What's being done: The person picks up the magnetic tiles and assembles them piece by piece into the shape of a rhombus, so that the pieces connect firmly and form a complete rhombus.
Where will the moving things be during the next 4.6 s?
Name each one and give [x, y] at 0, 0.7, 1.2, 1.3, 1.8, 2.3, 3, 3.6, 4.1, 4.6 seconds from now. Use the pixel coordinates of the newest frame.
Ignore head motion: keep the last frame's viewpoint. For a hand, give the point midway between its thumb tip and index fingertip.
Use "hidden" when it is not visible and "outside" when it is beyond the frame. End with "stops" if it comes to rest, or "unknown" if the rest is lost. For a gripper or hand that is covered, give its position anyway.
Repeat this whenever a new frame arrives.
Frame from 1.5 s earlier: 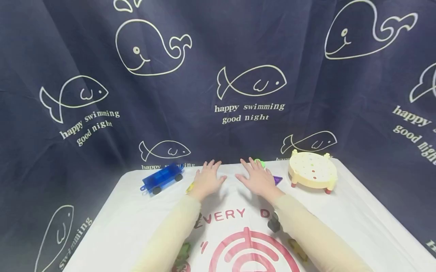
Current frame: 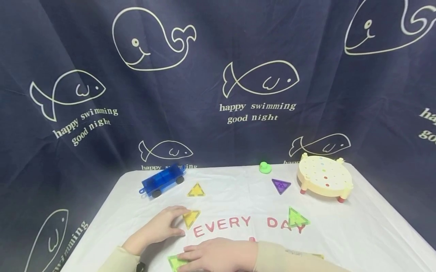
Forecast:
green triangular magnetic tile: [177, 263] [192, 255] [216, 240] [221, 237] [238, 221] [241, 217] [239, 219] [239, 219] [236, 217] [235, 215]
yellow triangular magnetic tile: [191, 218] [191, 218] [191, 218] [191, 218] [191, 218] [190, 218] [191, 218] [208, 208] [223, 203] [227, 203]
left hand: [191, 223] [190, 222] [190, 222] [191, 222] [192, 222] [192, 220] [194, 221] [207, 208] [222, 209] [226, 210]
right hand: outside [203, 271] [226, 255] [231, 252] [245, 235] [244, 229] [247, 218] [247, 218] [244, 216] [243, 215]

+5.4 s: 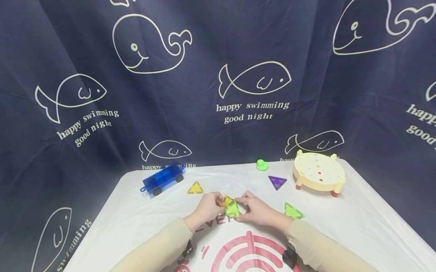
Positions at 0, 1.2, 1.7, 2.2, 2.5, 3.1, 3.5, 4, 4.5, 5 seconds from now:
yellow triangular magnetic tile: [196, 189] [198, 188] [198, 194] [200, 202] [199, 203] [201, 202] [207, 202] [211, 204] [217, 207] [219, 206]
left hand: [228, 208] [203, 196] [205, 205] [206, 214] [202, 206] [207, 205] [212, 205] [215, 205] [221, 209] [223, 208]

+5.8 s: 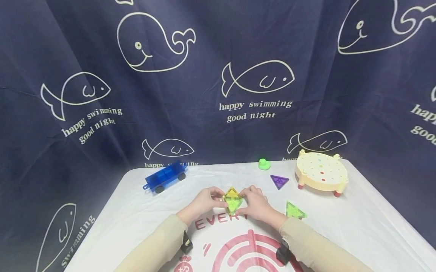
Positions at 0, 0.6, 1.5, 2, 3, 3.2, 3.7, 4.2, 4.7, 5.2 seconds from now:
green triangular magnetic tile: [233, 205] [235, 205] [236, 205] [215, 205] [211, 205] stops
yellow triangular magnetic tile: [232, 193] [232, 193] [234, 196] [214, 196] [209, 197] stops
yellow triangular magnetic tile: [226, 201] [228, 199] [229, 200] [208, 202] [204, 201] [203, 200] [203, 201] stops
green triangular magnetic tile: [294, 212] [294, 212] [294, 212] [289, 210] [279, 207] [268, 208] [251, 204] stops
left hand: [230, 201] [233, 199] [237, 200] [217, 200] [211, 200] [212, 200] [208, 201] [221, 224] [253, 224] [261, 222]
right hand: [241, 206] [241, 206] [246, 204] [275, 207] [282, 223] [271, 221] [255, 217] [260, 219] [283, 232] [299, 254]

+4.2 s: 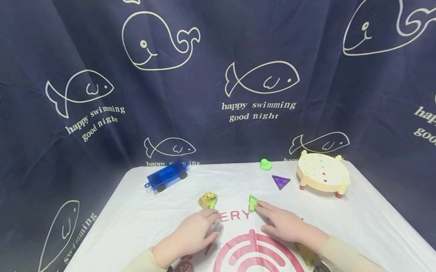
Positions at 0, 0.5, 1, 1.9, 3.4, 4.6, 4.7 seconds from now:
yellow triangular magnetic tile: [307, 255] [307, 255] [305, 251] [298, 240] [266, 197] [251, 195] [251, 195]
left hand: [223, 223] [255, 224] [263, 222] [254, 226] [257, 229] [262, 229] [263, 229]
right hand: [262, 219] [285, 232] [301, 254] [296, 246] [271, 198] [255, 198] [255, 198]

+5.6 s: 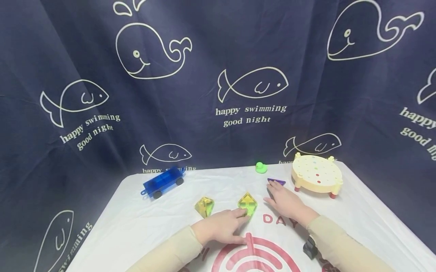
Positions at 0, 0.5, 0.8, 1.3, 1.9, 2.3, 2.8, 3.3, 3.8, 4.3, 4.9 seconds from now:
purple triangular magnetic tile: [277, 183] [276, 184] [276, 191] [274, 202] [273, 205] [273, 205] [274, 205] [271, 206] [263, 205] [261, 206] [258, 205]
right hand: [270, 193] [272, 198] [273, 204] [272, 219] [281, 201] [283, 204] [283, 206] [282, 204] [275, 206] [272, 206] [263, 199]

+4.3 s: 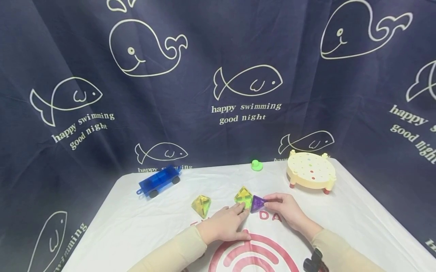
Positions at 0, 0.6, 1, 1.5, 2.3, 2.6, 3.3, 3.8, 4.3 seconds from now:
green triangular magnetic tile: [205, 209] [205, 209] [205, 209] [205, 209] [205, 209] [206, 208] [208, 208] [222, 207] [233, 205]
yellow triangular magnetic tile: [203, 199] [203, 199] [203, 199] [203, 199] [203, 199] [204, 199] [205, 199] [220, 198] [229, 196]
yellow triangular magnetic tile: [198, 207] [198, 207] [198, 207] [198, 207] [198, 207] [199, 206] [201, 205] [216, 204] [227, 202]
purple triangular magnetic tile: [257, 203] [254, 202] [252, 203] [250, 203] stops
right hand: [268, 203] [259, 196] [256, 195] [253, 194] [257, 195] [253, 198] stops

